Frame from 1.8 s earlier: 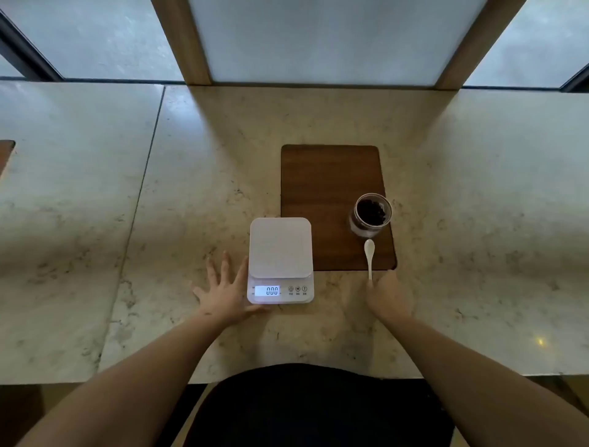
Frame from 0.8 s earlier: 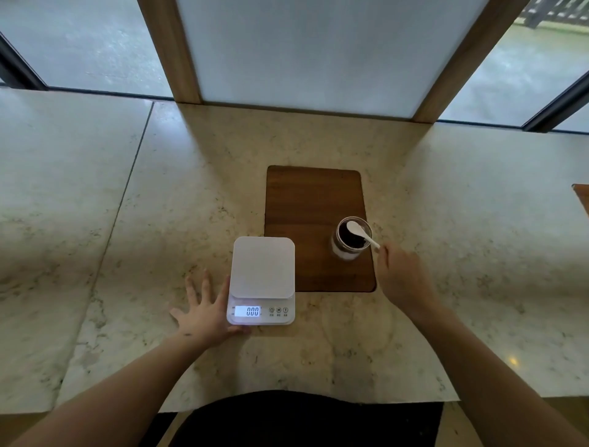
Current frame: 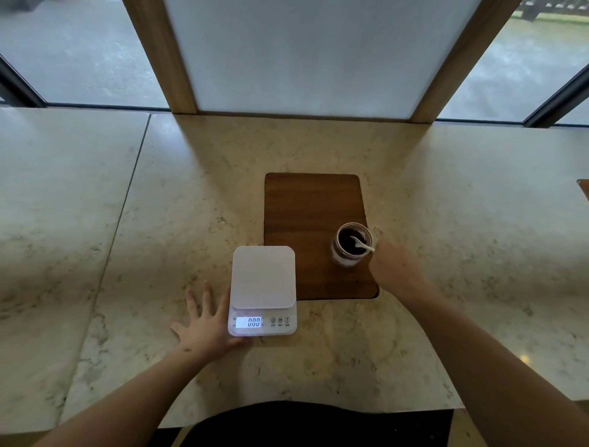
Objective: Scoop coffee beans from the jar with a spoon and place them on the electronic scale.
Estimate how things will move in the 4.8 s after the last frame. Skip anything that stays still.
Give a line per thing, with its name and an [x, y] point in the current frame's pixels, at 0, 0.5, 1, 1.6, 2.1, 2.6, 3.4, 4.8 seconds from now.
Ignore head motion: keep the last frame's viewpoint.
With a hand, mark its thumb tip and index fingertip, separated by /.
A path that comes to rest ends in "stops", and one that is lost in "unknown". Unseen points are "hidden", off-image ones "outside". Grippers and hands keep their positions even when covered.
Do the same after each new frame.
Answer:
white plastic spoon: [362, 244] [366, 239] [363, 250] [361, 250] [362, 250] [361, 249] [361, 250] [326, 255]
spoonful of coffee beans: hidden hidden hidden hidden hidden hidden [350, 240] [315, 244]
right hand: [383, 258]/[379, 264] [386, 253]/[384, 260] [378, 258]/[379, 265] [379, 264]/[375, 265] [379, 265]/[372, 266] [379, 264]/[371, 265] [378, 264]/[365, 266] [349, 266]/[334, 274]

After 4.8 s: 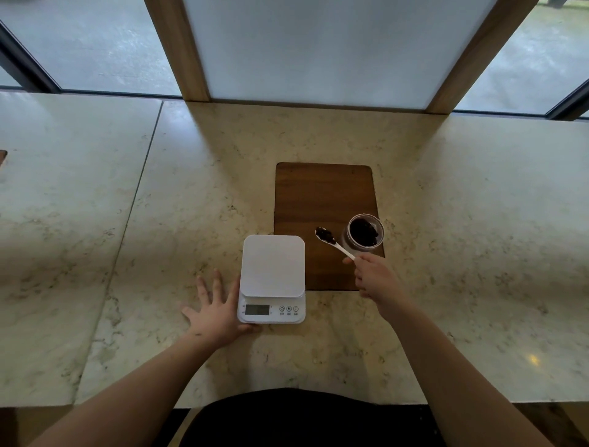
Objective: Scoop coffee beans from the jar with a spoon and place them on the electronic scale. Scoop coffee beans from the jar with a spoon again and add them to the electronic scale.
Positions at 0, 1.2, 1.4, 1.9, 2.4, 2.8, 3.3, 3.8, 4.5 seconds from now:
white plastic spoon: [337, 246] [297, 265] [294, 265] [294, 264] [293, 257] [314, 250] [340, 258] [388, 230] [376, 232]
spoonful of coffee beans: [325, 235] [285, 258] [283, 259] [281, 258] [276, 261] stops
right hand: [359, 258]/[344, 265] [321, 271]/[308, 281] [317, 272]/[304, 283] [314, 270]/[307, 278] [315, 280]/[312, 280] [332, 264]/[326, 273] [362, 278]/[346, 281] [409, 242]/[403, 250] [398, 244]/[395, 251]

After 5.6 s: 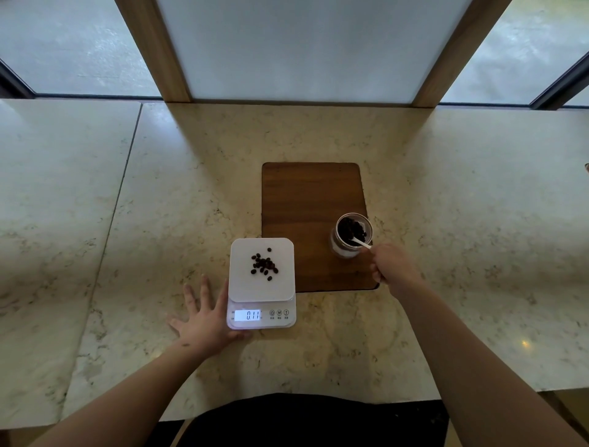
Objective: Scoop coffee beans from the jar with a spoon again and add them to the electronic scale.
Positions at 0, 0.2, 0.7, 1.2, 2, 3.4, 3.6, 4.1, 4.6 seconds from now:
white plastic spoon: [360, 242] [359, 242] [360, 242] [359, 241] [358, 239] [339, 240] [319, 246] [292, 260] [289, 261]
spoonful of coffee beans: hidden hidden hidden hidden [348, 228] [328, 229] [308, 236] [279, 252] [276, 254]
right hand: [375, 253]/[362, 255] [374, 253]/[361, 253] [373, 255]/[363, 254] [375, 255]/[364, 254] [375, 256]/[365, 255] [360, 256]/[344, 258] [342, 260]/[327, 264] [313, 268]/[299, 275] [311, 267]/[297, 275]

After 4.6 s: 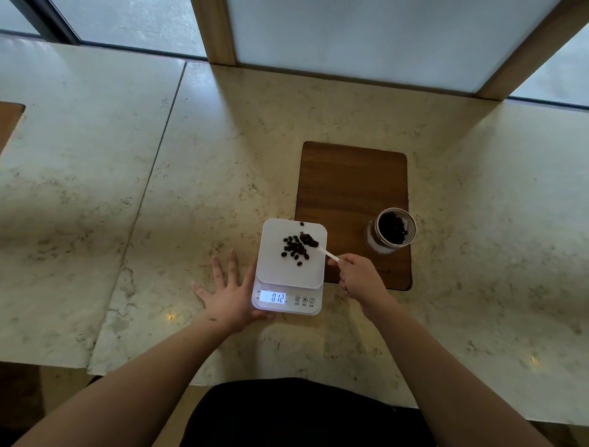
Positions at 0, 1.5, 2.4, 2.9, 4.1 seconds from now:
white plastic spoon: [322, 250] [323, 245] [382, 290] [388, 275] [385, 279]
right hand: [343, 259]/[328, 265] [346, 274]/[341, 271] [395, 316]/[384, 316] [395, 298]/[386, 300] [376, 304]/[389, 307]

